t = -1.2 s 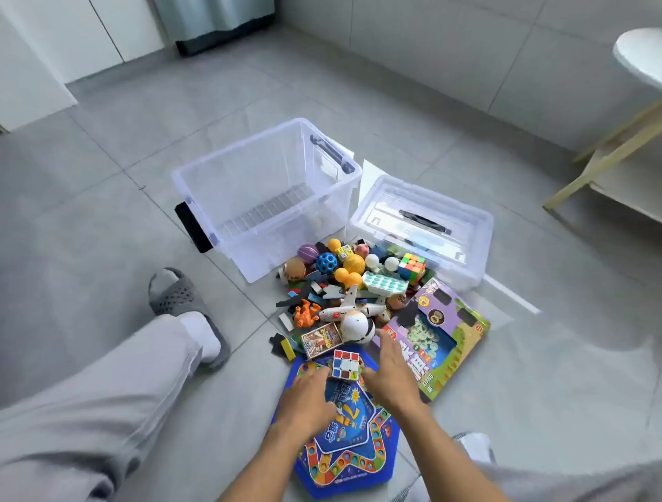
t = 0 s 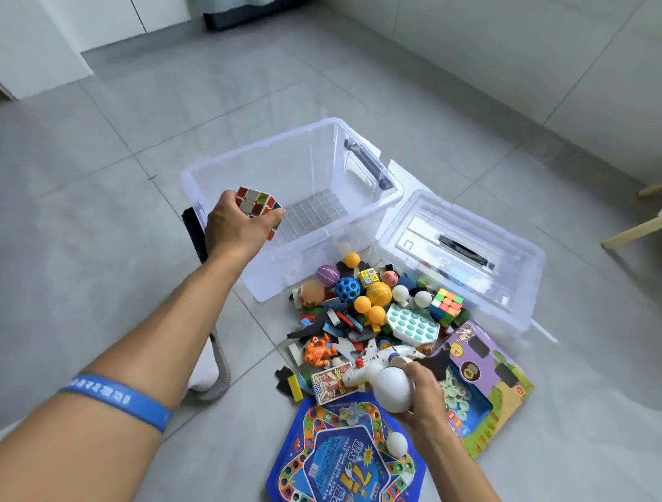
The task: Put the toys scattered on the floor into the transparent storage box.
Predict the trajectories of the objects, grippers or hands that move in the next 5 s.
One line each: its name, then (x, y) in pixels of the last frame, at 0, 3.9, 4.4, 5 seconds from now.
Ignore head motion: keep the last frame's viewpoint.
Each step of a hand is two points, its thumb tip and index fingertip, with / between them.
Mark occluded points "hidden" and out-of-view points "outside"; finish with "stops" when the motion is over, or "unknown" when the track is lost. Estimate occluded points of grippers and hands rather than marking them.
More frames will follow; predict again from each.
white-edged puzzle cube: (258, 208) (256, 252) stops
round white toy figure: (393, 388) (345, 247) (254, 229) (254, 229)
white ping-pong ball: (396, 443) (396, 443) (396, 443) (385, 376)
left hand: (283, 207)/(251, 203) (283, 306)/(311, 309) (326, 383)/(323, 379) (366, 372)/(367, 345)
right hand: (401, 366)/(400, 367) (354, 194)/(337, 227) (402, 449)/(410, 444) (362, 456)/(355, 431)

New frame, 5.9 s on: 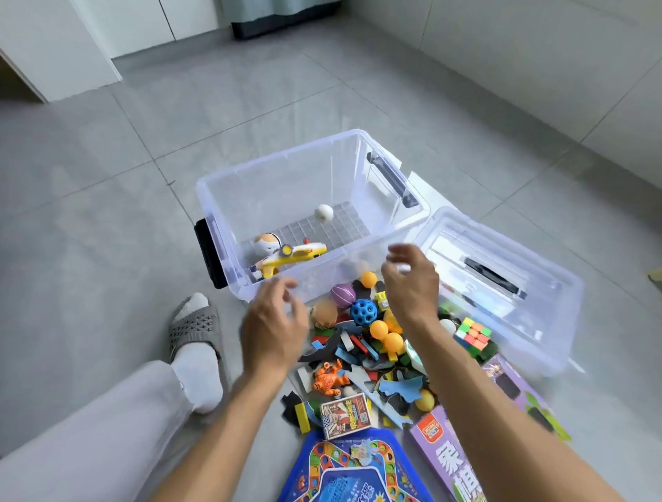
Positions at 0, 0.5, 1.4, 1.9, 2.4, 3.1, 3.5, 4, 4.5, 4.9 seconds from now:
brown patterned ball: (324, 313) (332, 312) (317, 278) stops
blue ball with holes: (363, 312) (357, 312) (356, 214) stops
purple ball: (342, 295) (342, 295) (338, 308) (336, 316) (297, 206) hidden hidden hidden hidden (343, 267)
yellow mini basketball: (394, 320) (394, 320) (394, 320) (390, 320) (355, 207) (365, 234) stops
orange ping-pong ball: (379, 329) (379, 329) (379, 329) (379, 329) (379, 329) hidden hidden hidden (316, 225) (261, 240)
orange ping-pong ball: (393, 342) (393, 342) (393, 342) (393, 342) (393, 342) (373, 386) (362, 336) (350, 281) (339, 227) (285, 265)
white ping-pong ball: (421, 319) (421, 319) (421, 319) (421, 319) (421, 319) (421, 319) (369, 314) (360, 321) (344, 284) (331, 253)
small pink ball: (407, 301) (407, 301) (407, 301) (407, 301) (407, 301) (407, 301) (407, 301) (393, 317) (355, 220) (295, 234)
left hand: (299, 302)/(299, 286) (336, 318)/(330, 291) (350, 309)/(351, 277) (345, 325)/(334, 296) (322, 211)/(274, 179) (367, 341)/(378, 314) (374, 314)/(368, 309) (369, 313)/(369, 313) (277, 199)/(300, 224) (397, 323)/(399, 322)
right hand: (386, 273)/(389, 256) (363, 321)/(354, 291) (395, 307)/(406, 284) (397, 326)/(390, 298) (360, 218)/(392, 179) (364, 381)/(371, 342) (397, 335)/(399, 321) (393, 318)/(391, 319) (378, 198)/(360, 211) (487, 310)/(481, 304)

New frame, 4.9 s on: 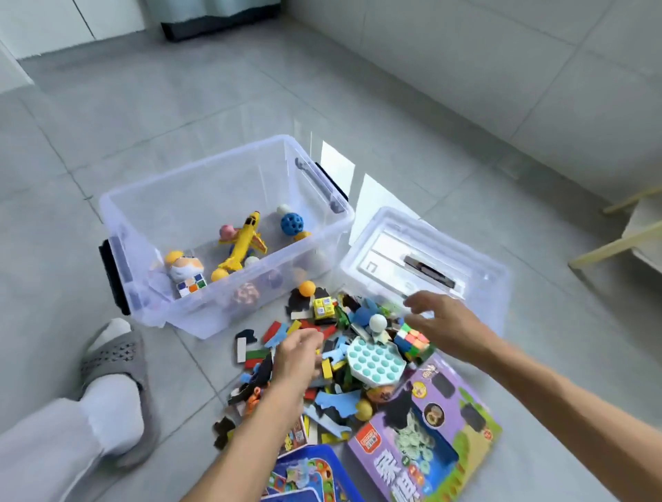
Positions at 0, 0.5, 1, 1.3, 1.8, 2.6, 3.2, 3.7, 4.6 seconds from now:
bright multicolored puzzle cube: (412, 340) (406, 356) (281, 247) stops
small yellow cube: (324, 307) (287, 275) (247, 239) (258, 262) stops
mint green pop-it toy: (374, 362) (374, 362) (374, 362) (360, 355) (297, 238) (228, 239) stops
cartoon face ball: (381, 392) (381, 392) (381, 392) (381, 392) (381, 392) (384, 370) (293, 226) stops
orange ping-pong ball: (306, 288) (306, 288) (306, 288) (306, 288) (306, 288) (306, 288) (306, 288) (300, 294) (284, 312)
white ping-pong ball: (378, 323) (378, 323) (378, 323) (378, 323) (378, 323) (378, 323) (376, 314) (372, 315) (365, 317)
yellow-orange ping-pong ball: (363, 410) (363, 410) (363, 410) (363, 410) (363, 410) (363, 410) (363, 410) (363, 410) (353, 294)
blue round disc: hidden (362, 317) (362, 317) (362, 317) (362, 317) (362, 317) (362, 317) (362, 317) (286, 299)
left hand: (320, 334)/(324, 333) (332, 313)/(333, 294) (257, 232)/(246, 215) (338, 364)/(332, 348) (252, 341)/(264, 341) (333, 367)/(335, 376) (302, 302)/(312, 283) (315, 305)/(318, 303) (289, 280)/(296, 289)
right hand: (406, 314)/(403, 307) (388, 351)/(400, 323) (327, 235)/(325, 233) (377, 363)/(384, 356) (312, 265)/(313, 257) (370, 379)/(380, 347) (374, 311)/(367, 287) (365, 359)/(371, 360) (354, 286)/(343, 295)

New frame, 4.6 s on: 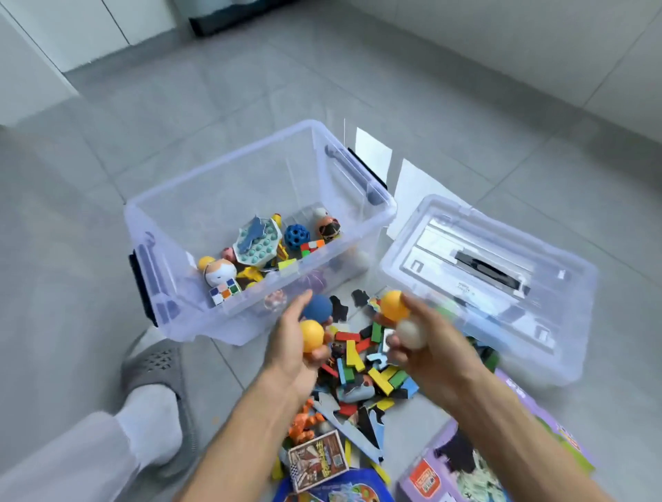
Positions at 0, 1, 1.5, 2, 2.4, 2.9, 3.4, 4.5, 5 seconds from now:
white ping-pong ball: (411, 333) (377, 280) (365, 260) (365, 260) (365, 260) hidden hidden hidden hidden
yellow-orange ping-pong ball: (394, 304) (317, 204) stops
blue round disc: (317, 307) (212, 250) stops
clear box lid with black handle: (488, 279) (500, 271) (624, 349) (595, 342) stops
green and white toy car: hidden (442, 316) (442, 316) (444, 312) (391, 310) (238, 216) (271, 257) stops
bunch of blue puzzle pieces: hidden (475, 329) (475, 329) (458, 320) (468, 343) (328, 198) (289, 227) stops
handful of green blocks and puzzle pieces: hidden hidden hidden hidden hidden hidden (354, 375) (316, 298) (258, 229)
left hand: (317, 293)/(326, 303) (385, 352)/(395, 352) (394, 373)/(400, 372) (441, 324)/(444, 297) (416, 317)/(409, 314) (254, 190)/(250, 199) (325, 412)/(301, 374) (289, 301)/(288, 298) (280, 370)/(277, 353)
right hand: (396, 300)/(382, 310) (503, 335)/(509, 327) (574, 388)/(576, 374) (455, 333)/(452, 299) (460, 326)/(469, 311) (330, 175)/(334, 191) (411, 386)/(427, 352) (352, 297)/(350, 282) (363, 385)/(359, 352)

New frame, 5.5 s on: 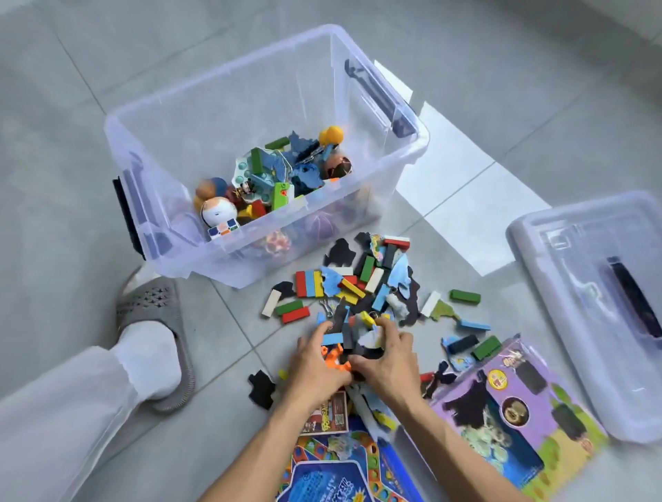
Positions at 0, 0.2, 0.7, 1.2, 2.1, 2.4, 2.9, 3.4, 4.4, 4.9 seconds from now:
orange toy tiger: (334, 356) (338, 344) (312, 341) (227, 133) (263, 210) (263, 210) hidden hidden hidden hidden
grey-orange toy with puzzle pieces: (364, 336) (374, 324) (387, 318) (301, 131) (310, 148) stops
small card box: (325, 414) (325, 414) (325, 414) (325, 414) (328, 395) (336, 268) (266, 188) stops
large black-backed puzzle piece: (468, 405) (468, 405) (468, 405) (468, 405) (468, 405) (461, 394) (403, 214) hidden hidden hidden
handful of dark puzzle pieces and yellow blocks: hidden hidden hidden hidden hidden hidden hidden (393, 390) (382, 387) (371, 378)
left hand: (351, 373)/(336, 322) (357, 361)/(341, 314) (339, 339)/(309, 305) (174, 76)/(171, 92) (347, 421)/(331, 371) (369, 278)/(335, 235) (277, 316)/(274, 286) (290, 396)/(266, 360) (320, 413)/(311, 405) (328, 414)/(324, 411)
right hand: (349, 359)/(367, 330) (369, 350)/(377, 333) (379, 344)/(390, 331) (304, 55)/(319, 92) (484, 449)/(492, 439) (458, 412)/(467, 383) (387, 231)/(386, 233) (406, 408)/(399, 370) (384, 407)/(390, 405) (377, 400)/(374, 376)

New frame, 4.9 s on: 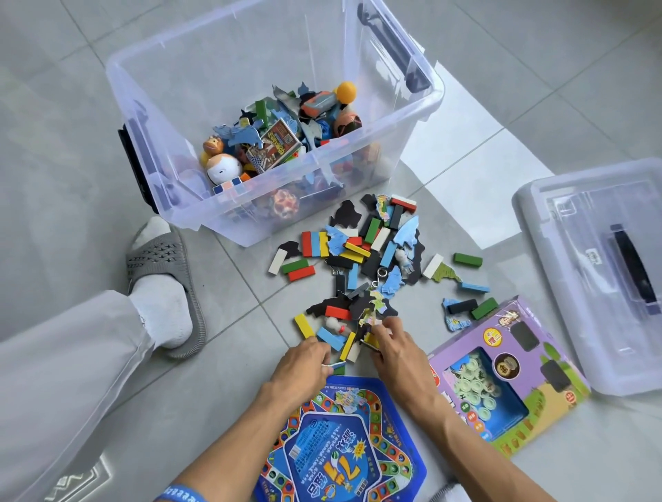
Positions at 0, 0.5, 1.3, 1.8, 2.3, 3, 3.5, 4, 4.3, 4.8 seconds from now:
handful of yellow and blue blocks: (319, 332) (319, 332) (319, 331) (297, 321) (295, 329) (260, 110) stops
handful of dark puzzle pieces and yellow blocks: (370, 336) (366, 334) (359, 344) (369, 338) (384, 313) (299, 93) stops
left hand: (330, 364)/(327, 361) (342, 370)/(332, 367) (334, 335)/(325, 322) (305, 322)/(289, 321) (300, 325)/(293, 339) (155, 26)/(180, 79) (313, 350)/(324, 332) (363, 312)/(365, 314) (383, 322)/(384, 315) (385, 317)/(391, 310)
right hand: (377, 353)/(375, 331) (373, 347)/(369, 321) (345, 346)/(362, 348) (362, 340)/(376, 337) (379, 317)/(390, 318) outside/(334, 74) (575, 429)/(533, 391) (491, 350)/(485, 342) (481, 322)/(488, 315) (472, 316)/(471, 298)

